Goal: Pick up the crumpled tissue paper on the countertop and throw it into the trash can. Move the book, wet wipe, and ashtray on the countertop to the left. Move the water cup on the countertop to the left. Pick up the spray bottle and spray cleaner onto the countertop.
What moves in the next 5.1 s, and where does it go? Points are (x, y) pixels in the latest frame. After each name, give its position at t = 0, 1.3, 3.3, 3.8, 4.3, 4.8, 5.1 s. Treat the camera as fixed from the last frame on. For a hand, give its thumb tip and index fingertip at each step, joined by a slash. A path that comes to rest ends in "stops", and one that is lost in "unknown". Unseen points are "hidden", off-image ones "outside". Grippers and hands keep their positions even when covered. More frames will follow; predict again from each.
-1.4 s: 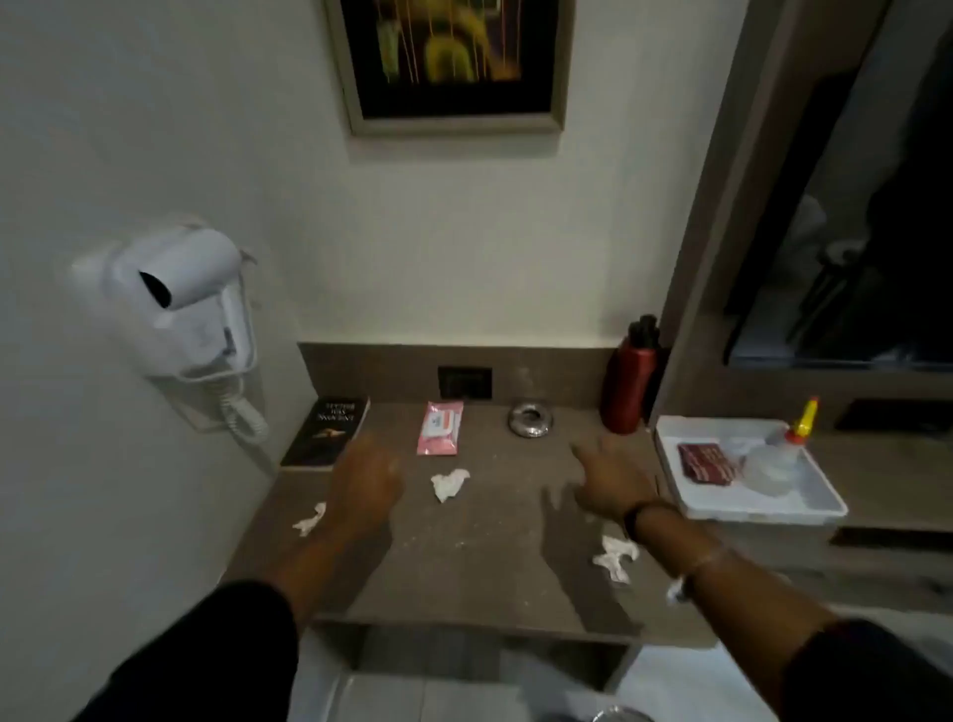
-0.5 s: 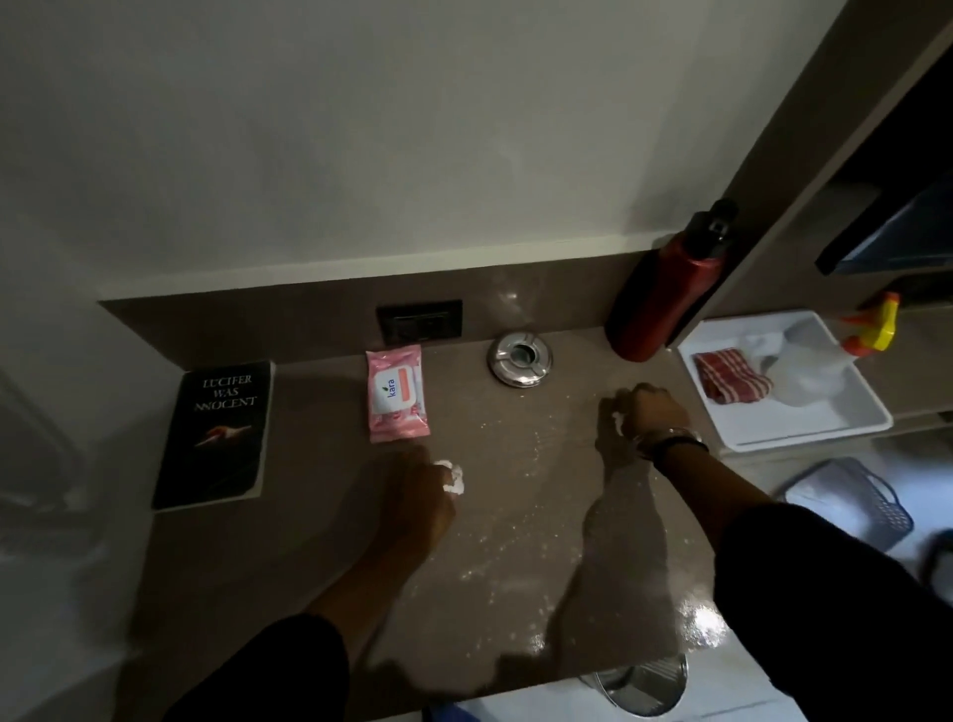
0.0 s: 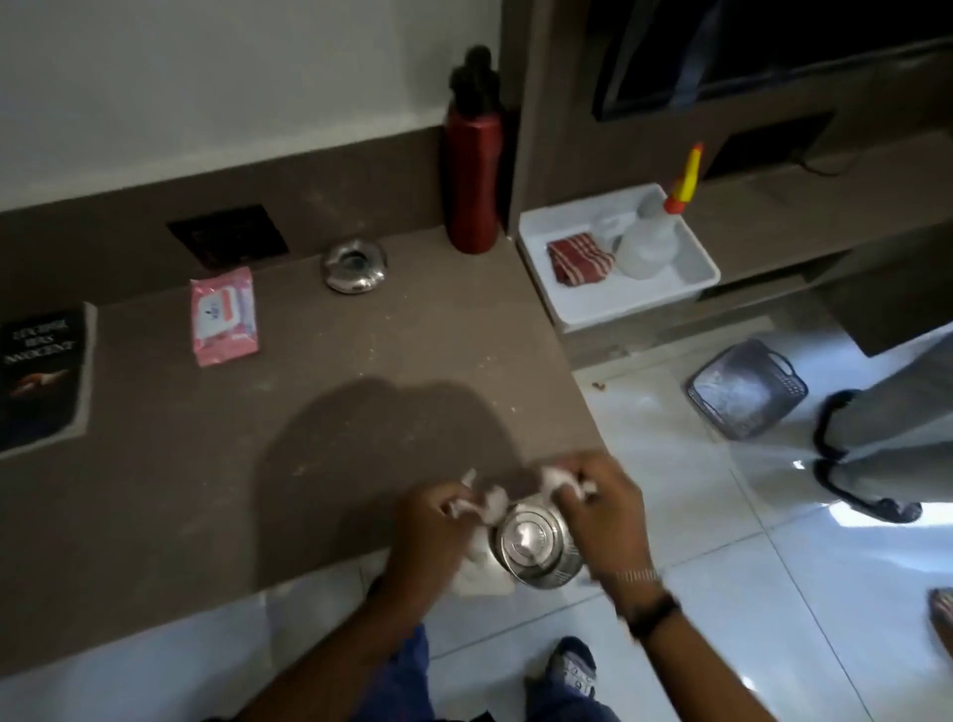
pink wet wipe pack: (223, 316) (216, 313) (35, 415) stops
round metal ashtray: (354, 266) (342, 267) (32, 341) stops
red water bottle: (472, 161) (472, 161) (482, 154) (170, 243) (96, 296) stops
left hand: (479, 519)/(486, 525) (199, 332)/(159, 333) unknown
right hand: (559, 493)/(547, 474) (312, 308)/(337, 268) (420, 177)/(492, 166) (96, 276)/(159, 242) (33, 334)/(113, 258) (575, 241)/(617, 231) (636, 194)/(687, 164)

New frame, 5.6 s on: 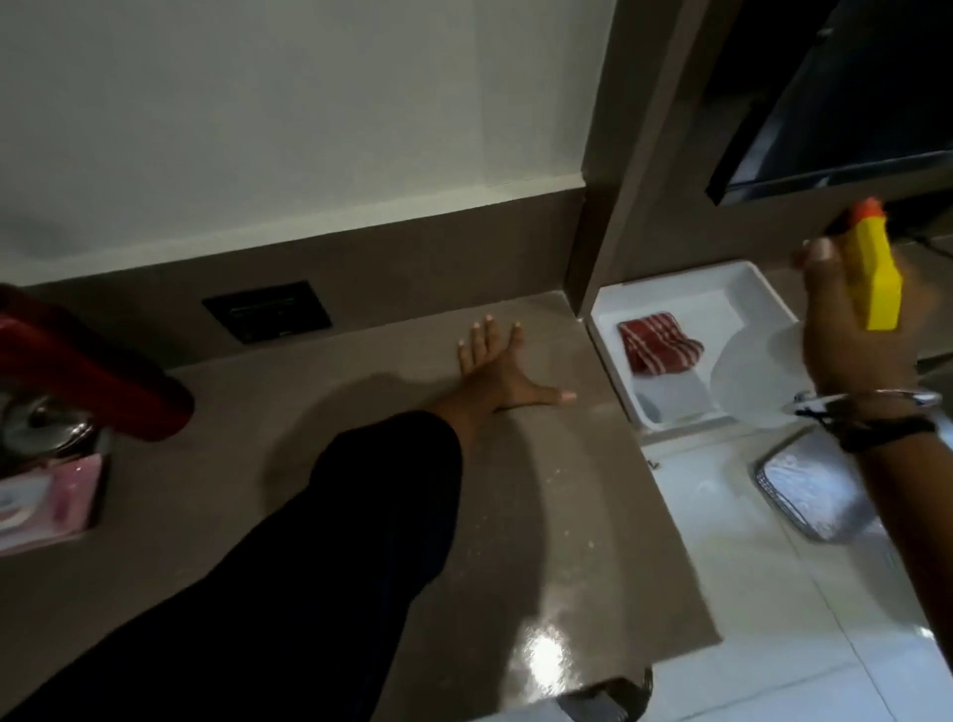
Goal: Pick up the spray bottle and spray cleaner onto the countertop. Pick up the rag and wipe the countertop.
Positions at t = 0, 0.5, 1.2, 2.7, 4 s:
spray bottle with yellow trigger: (797, 350) outside outside (758, 313) (762, 328)
red checked rag: (658, 344) (658, 344) (658, 344) (658, 344) (685, 319)
left hand: (574, 398)/(512, 324) (58, 682)/(73, 647) (64, 679)/(63, 639) (560, 363)/(536, 331) (562, 367)/(541, 336)
right hand: (830, 237)/(806, 271) outside/(360, 706) outside (772, 236)/(770, 260) (670, 322)/(679, 306)

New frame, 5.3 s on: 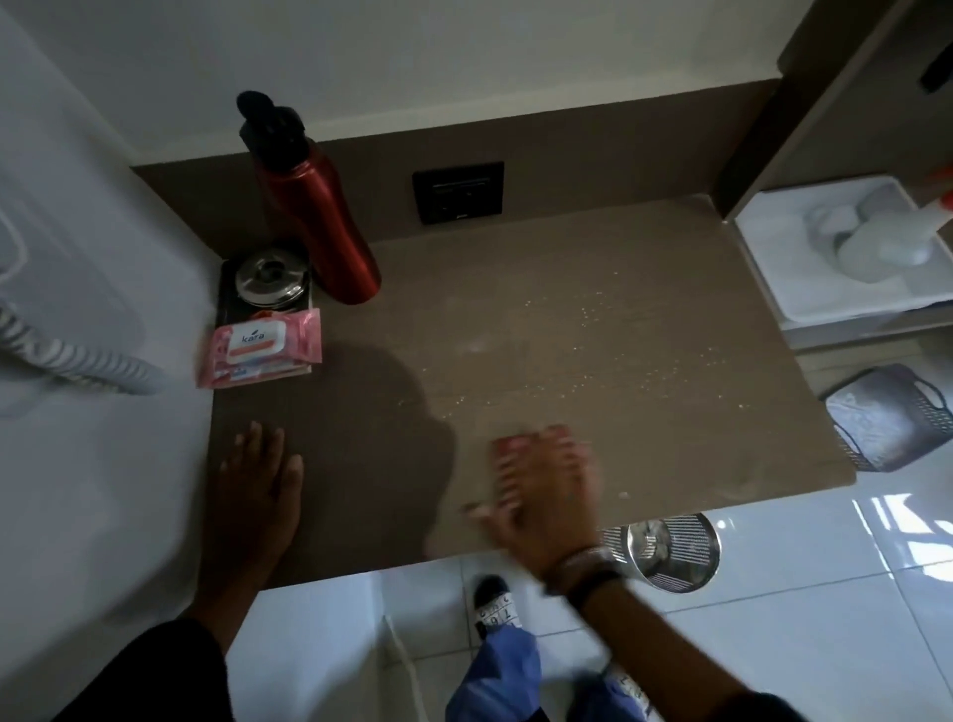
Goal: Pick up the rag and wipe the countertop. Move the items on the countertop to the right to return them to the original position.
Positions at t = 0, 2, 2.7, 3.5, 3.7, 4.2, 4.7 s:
red checked rag: (539, 469) (431, 455) (442, 450) (753, 314) (856, 286) (771, 257) (784, 255)
left hand: (289, 459)/(274, 440) (303, 457)/(274, 438) (302, 458)/(275, 444) (664, 313)/(624, 303) (698, 319)/(633, 304) (694, 313)/(630, 297) (624, 333)/(583, 320)
right hand: (476, 512)/(511, 451) (397, 512)/(404, 467) (378, 507)/(410, 437) (758, 307)/(742, 307) (894, 234)/(858, 250) (779, 238)/(773, 239) (660, 251)/(658, 241)

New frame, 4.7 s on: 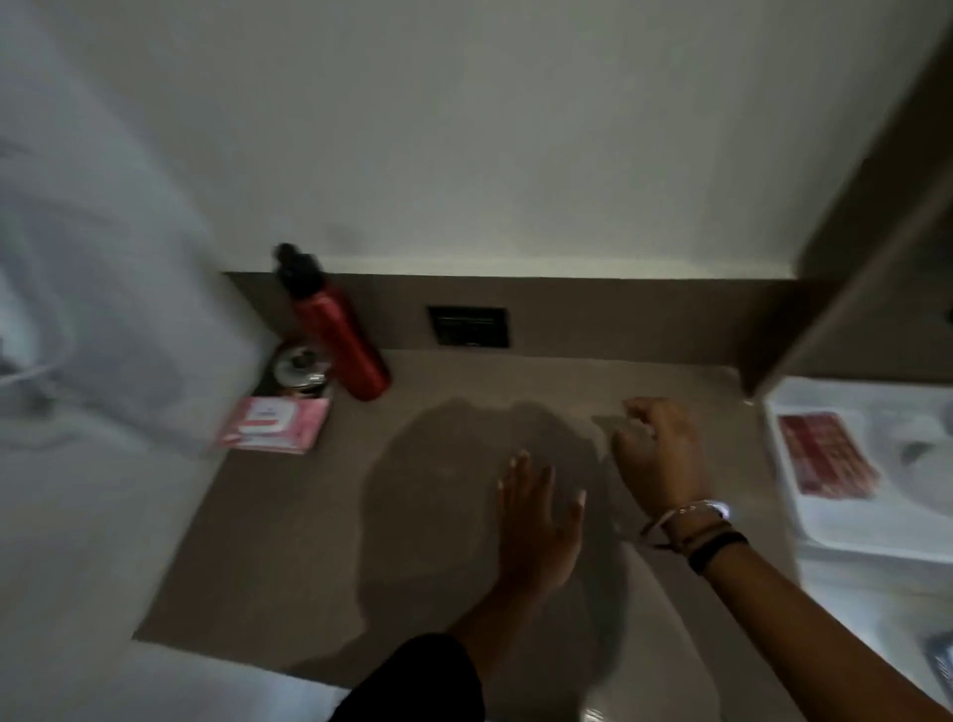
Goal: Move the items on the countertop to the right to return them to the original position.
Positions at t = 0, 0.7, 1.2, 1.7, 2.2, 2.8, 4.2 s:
pink wet wipe pack: (274, 423) (274, 423) (274, 423) (274, 423) (285, 422) (555, 382) (530, 396)
round metal ashtray: (301, 368) (301, 368) (301, 368) (301, 368) (301, 368) (301, 368) (414, 369)
red water bottle: (335, 327) (396, 316) (725, 324) (524, 343) stops
left hand: (582, 501)/(552, 473) (411, 496)/(385, 462) (416, 497)/(383, 468) (300, 510)/(289, 495) (274, 514)/(242, 490) (270, 517)/(240, 497) (264, 505)/(249, 497)
right hand: (619, 431)/(628, 417) (381, 345)/(420, 316) (687, 341)/(745, 335) (414, 406)/(440, 386) (273, 442)/(287, 410) (527, 399)/(573, 395) (379, 388)/(434, 358)

